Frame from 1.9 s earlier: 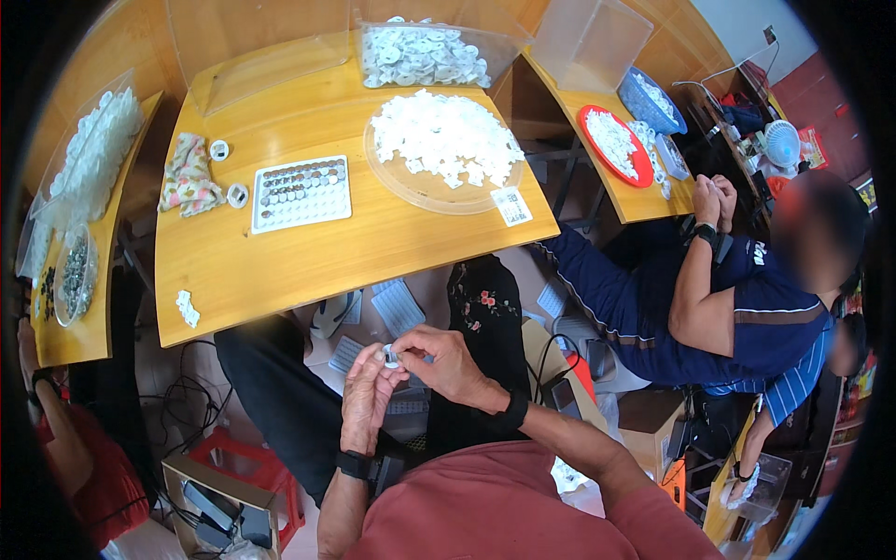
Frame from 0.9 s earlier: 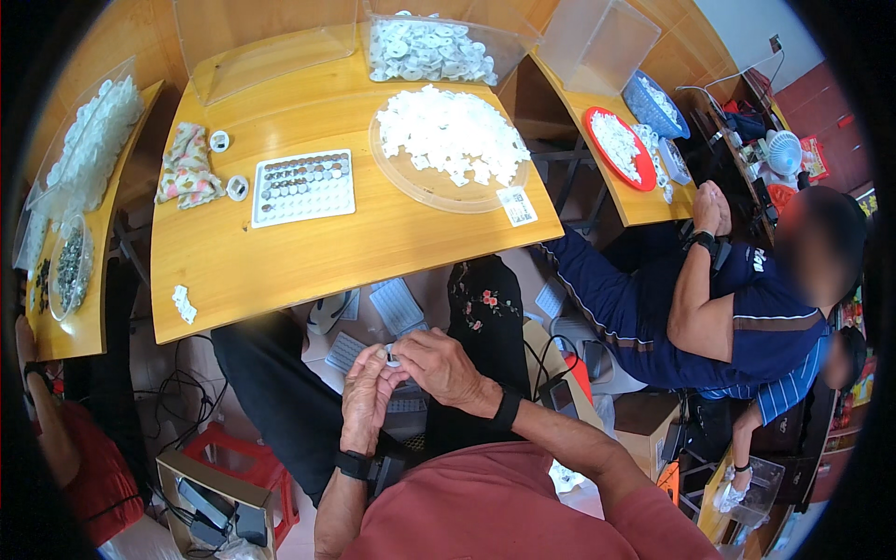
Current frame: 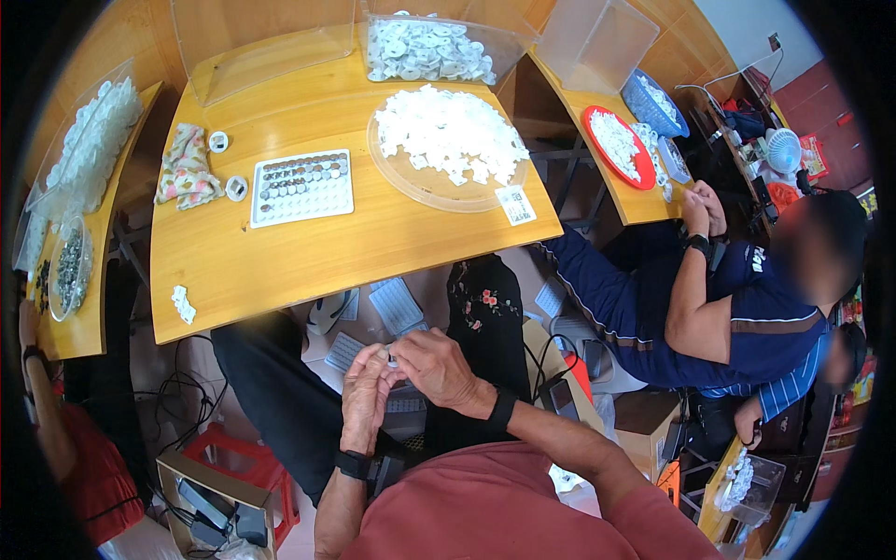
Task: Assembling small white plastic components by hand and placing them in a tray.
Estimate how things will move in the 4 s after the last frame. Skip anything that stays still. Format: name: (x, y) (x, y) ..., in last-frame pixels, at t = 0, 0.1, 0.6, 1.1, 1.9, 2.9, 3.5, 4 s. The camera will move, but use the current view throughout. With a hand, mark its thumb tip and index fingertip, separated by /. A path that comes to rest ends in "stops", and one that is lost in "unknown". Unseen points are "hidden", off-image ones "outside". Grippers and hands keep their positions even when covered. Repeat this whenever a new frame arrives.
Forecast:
right hand: (401, 357)/(402, 352) (399, 359)/(402, 353) (398, 362)/(398, 352) (400, 346)/(401, 337) (271, 205)/(260, 197) (413, 354)/(401, 348) (405, 359)/(397, 347) (414, 347)/(409, 343)

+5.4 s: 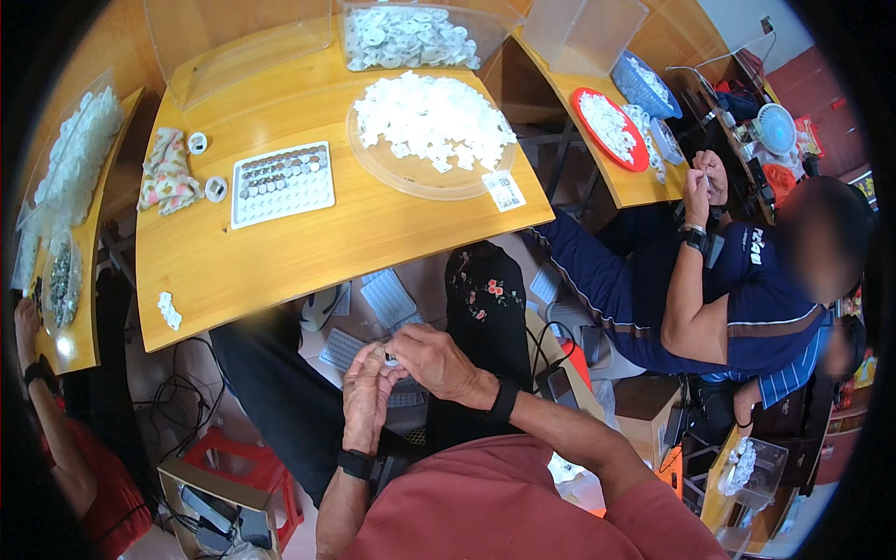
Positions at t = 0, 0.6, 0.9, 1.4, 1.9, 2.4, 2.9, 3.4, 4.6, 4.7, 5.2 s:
round white plastic housing: (389, 356) (389, 353) (392, 357) (393, 351) (396, 350) (393, 353) (394, 355) (400, 363) (387, 379) stops
left hand: (376, 351)/(385, 346) (375, 351)/(382, 346) (379, 351)/(386, 346) (376, 348)/(384, 341) (383, 349)/(391, 343) (382, 348)/(388, 344) (378, 348)/(388, 344) (385, 360)/(393, 352) (368, 376)/(381, 366) (366, 372)/(379, 363) (373, 370)/(383, 361)
right hand: (401, 362)/(399, 349) (401, 372)/(399, 356) (401, 369)/(403, 355) (397, 348)/(401, 346) (401, 347)/(401, 342) (396, 348)/(396, 347) (403, 352)/(399, 349) (405, 363)/(408, 353) (399, 381)/(401, 363) (400, 381)/(401, 359) (394, 386)/(395, 368)

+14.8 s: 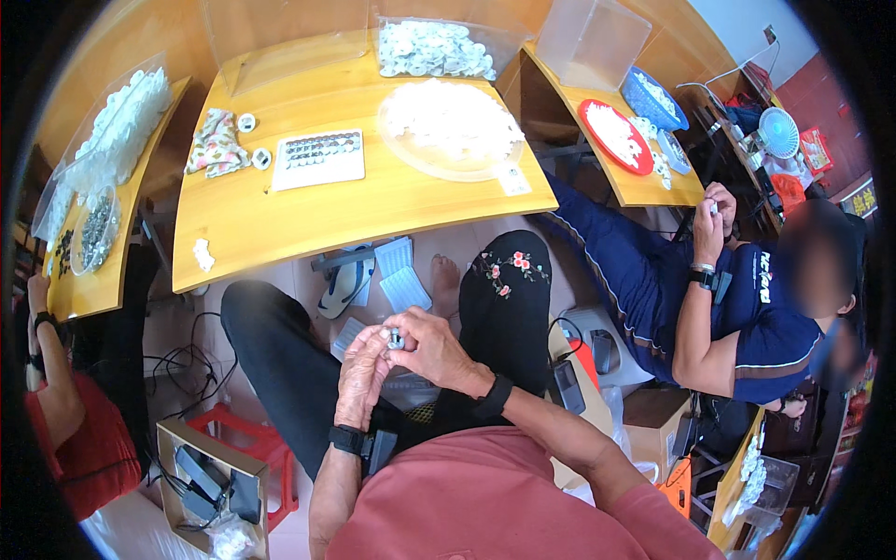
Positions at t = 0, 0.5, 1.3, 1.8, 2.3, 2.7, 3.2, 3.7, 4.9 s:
left hand: (379, 330)/(386, 327) (382, 332)/(390, 325) (389, 334)/(392, 325) (390, 333)/(390, 323) (390, 333)/(391, 324) (388, 332)/(390, 321) (384, 327)/(391, 318) (391, 326)/(403, 325) (393, 326)/(404, 322)
right hand: (392, 352)/(391, 325) (400, 348)/(395, 321) (406, 346)/(411, 329) (403, 345)/(413, 327) (402, 346)/(412, 329) (401, 345)/(411, 328) (409, 334)/(412, 323) (414, 336)/(417, 326) (416, 333)/(420, 321)

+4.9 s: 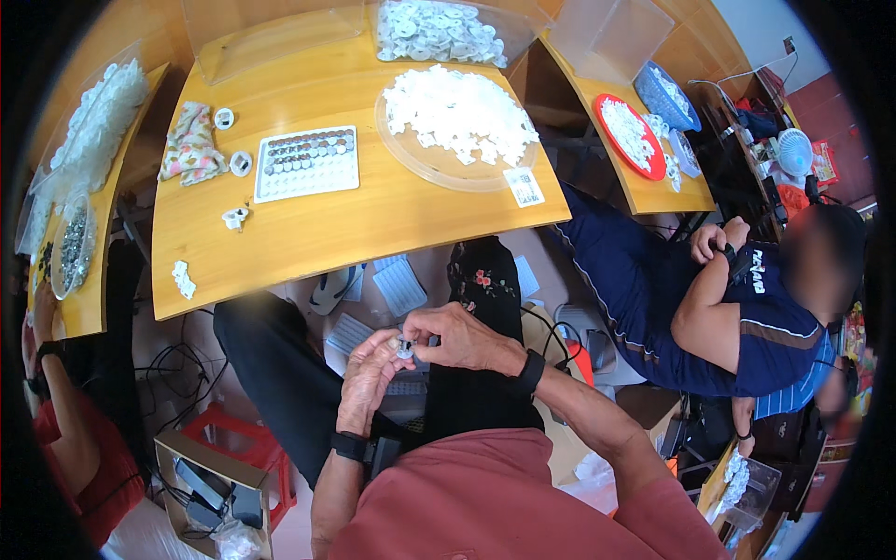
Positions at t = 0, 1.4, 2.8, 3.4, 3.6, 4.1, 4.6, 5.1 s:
round white plastic housing: (403, 349) (406, 340) (395, 338) (398, 336) (397, 338) (386, 336) stops
small white plastic cover: hidden hidden hidden hidden (466, 140) (406, 318) (396, 322) (390, 327)
left hand: (391, 340)/(402, 333) (386, 331)/(401, 327) (378, 333)/(387, 325) (383, 334)/(389, 325) (383, 335)/(389, 327) (369, 334)/(377, 325) stops
right hand: (416, 349)/(419, 337) (409, 327)/(403, 324) (415, 256)/(412, 249) (465, 153)/(462, 149) (475, 140)/(471, 137) (408, 315)/(391, 311) (405, 320)/(394, 313) (398, 328)/(392, 320)

